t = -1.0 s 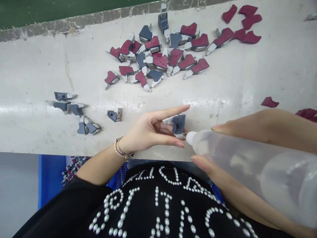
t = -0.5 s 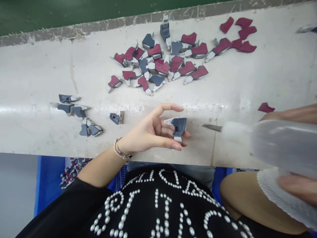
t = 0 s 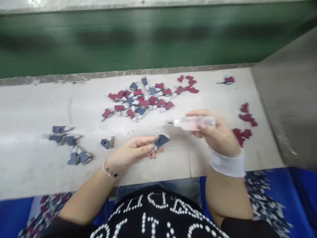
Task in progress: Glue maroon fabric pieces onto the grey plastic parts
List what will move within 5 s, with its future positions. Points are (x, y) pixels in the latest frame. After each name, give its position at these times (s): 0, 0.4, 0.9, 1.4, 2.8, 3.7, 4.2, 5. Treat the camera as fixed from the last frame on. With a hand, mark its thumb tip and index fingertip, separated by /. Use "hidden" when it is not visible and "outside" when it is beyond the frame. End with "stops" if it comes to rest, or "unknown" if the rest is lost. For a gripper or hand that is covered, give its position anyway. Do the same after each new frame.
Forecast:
clear glue bottle: (195, 123) (178, 119) (168, 125) stops
grey plastic part: (160, 141) (162, 144) (162, 180) (160, 199) (162, 154) (161, 153) (161, 155) (162, 157)
maroon fabric piece: hidden hidden hidden hidden (181, 157) (163, 158) stops
left hand: (154, 147)/(161, 141) (153, 141)/(155, 140) (161, 186)/(159, 170) (152, 203)/(157, 181) (168, 161)/(162, 151) (163, 155)/(162, 150) (166, 161)/(165, 154) (166, 164)/(164, 157)
right hand: (192, 123)/(185, 115) (169, 121)/(164, 112) (206, 127)/(212, 118) (223, 132)/(231, 128) (178, 158)/(182, 156) (165, 154)/(166, 153) (165, 153)/(170, 154) (166, 151)/(165, 153)

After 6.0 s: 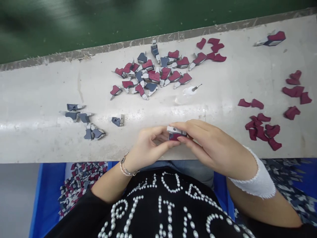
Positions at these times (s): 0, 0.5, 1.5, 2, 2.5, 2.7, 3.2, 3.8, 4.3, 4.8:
clear glue bottle: (186, 95) (186, 95) (186, 95) (186, 95) (186, 95) (186, 90) (213, 95) (202, 97) (196, 100) (194, 101)
grey plastic part: (176, 133) (176, 142) (112, 92) (111, 83) (109, 85) stops
grey plastic part: (118, 120) (118, 120) (118, 120) (118, 120) (126, 123) (150, 121) (170, 117) (172, 122) stops
maroon fabric piece: (175, 137) (175, 147) (115, 92) (114, 80) (109, 84) stops
left hand: (181, 144)/(179, 141) (184, 155)/(177, 147) (121, 92)/(126, 102) (117, 83)/(113, 81) (120, 126)/(126, 120) (144, 122)/(150, 119) (166, 121)/(170, 115) (174, 130)/(173, 119) stops
right hand: (181, 138)/(168, 131) (182, 146)/(167, 140) unknown

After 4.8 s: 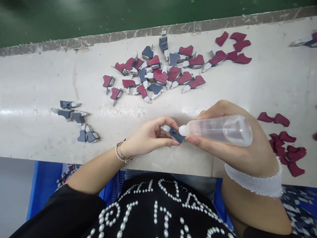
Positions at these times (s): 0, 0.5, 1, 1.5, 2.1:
clear glue bottle: (218, 130) (218, 133) (222, 130) (233, 139) (221, 141)
right hand: (183, 138)/(205, 132) (183, 143)/(201, 134) (183, 136)/(207, 131) (190, 146)/(214, 136) (182, 145)/(211, 138)

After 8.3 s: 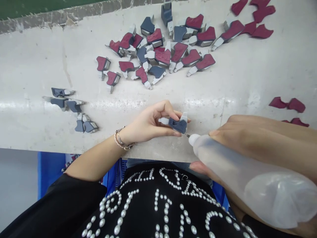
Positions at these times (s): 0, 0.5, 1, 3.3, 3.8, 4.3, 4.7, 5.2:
clear glue bottle: (253, 175) (301, 155) hidden (212, 98) stops
grey plastic part: (177, 124) (177, 125) (176, 122) (173, 142) (172, 140) (173, 138) (173, 137) (174, 141)
maroon fabric piece: (278, 103) (278, 103) hidden hidden (181, 145) (177, 140) (176, 139) (178, 142)
left hand: (179, 135)/(175, 122) (179, 136)/(174, 123) (179, 134)/(172, 120) (188, 153)/(172, 135) (179, 146)/(172, 138) (181, 145)/(176, 138) (180, 146)/(177, 138) (182, 153)/(178, 142)

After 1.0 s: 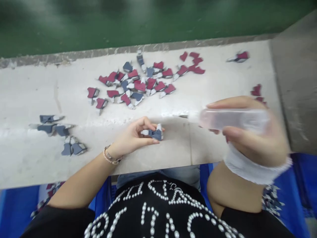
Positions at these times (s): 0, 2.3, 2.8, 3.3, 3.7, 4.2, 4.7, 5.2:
clear glue bottle: (233, 120) (175, 114) stops
grey plastic part: (155, 134) (155, 150) (153, 148) (154, 146) (154, 146) (154, 148) stops
left hand: (158, 142)/(152, 132) (167, 157)/(154, 144) (160, 152)/(154, 147) (161, 151)/(156, 145) (161, 152)/(156, 146) (162, 157)/(157, 148) (166, 158)/(162, 151) (164, 155)/(158, 149)

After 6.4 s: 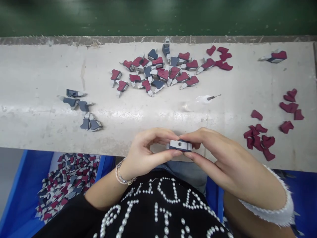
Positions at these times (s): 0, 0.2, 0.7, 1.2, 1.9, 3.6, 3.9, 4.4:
clear glue bottle: (199, 102) (199, 102) (199, 102) (199, 102) (199, 102) (246, 104) (239, 98) (223, 113)
grey plastic part: (180, 145) (181, 146) (183, 142) (183, 152) (174, 148) (124, 87) stops
grey plastic part: (74, 93) (74, 93) (74, 93) (74, 93) (74, 93) (165, 116) (169, 112) (173, 122)
maroon fabric piece: (180, 151) (181, 150) (182, 147) hidden hidden (124, 87) stops
left hand: (178, 153)/(179, 140) (181, 155)/(180, 145) (185, 157)/(183, 144) (185, 159)/(180, 154) (176, 157)/(165, 155) (171, 110)/(167, 116) (177, 121)/(175, 109) (182, 136)/(176, 121)
right hand: (188, 150)/(177, 140) (188, 149)/(180, 146) (190, 146)/(188, 146) (192, 153)/(188, 154) (169, 148)/(177, 150) (256, 106)/(218, 108) (219, 118)/(210, 104) (188, 122)/(200, 114)

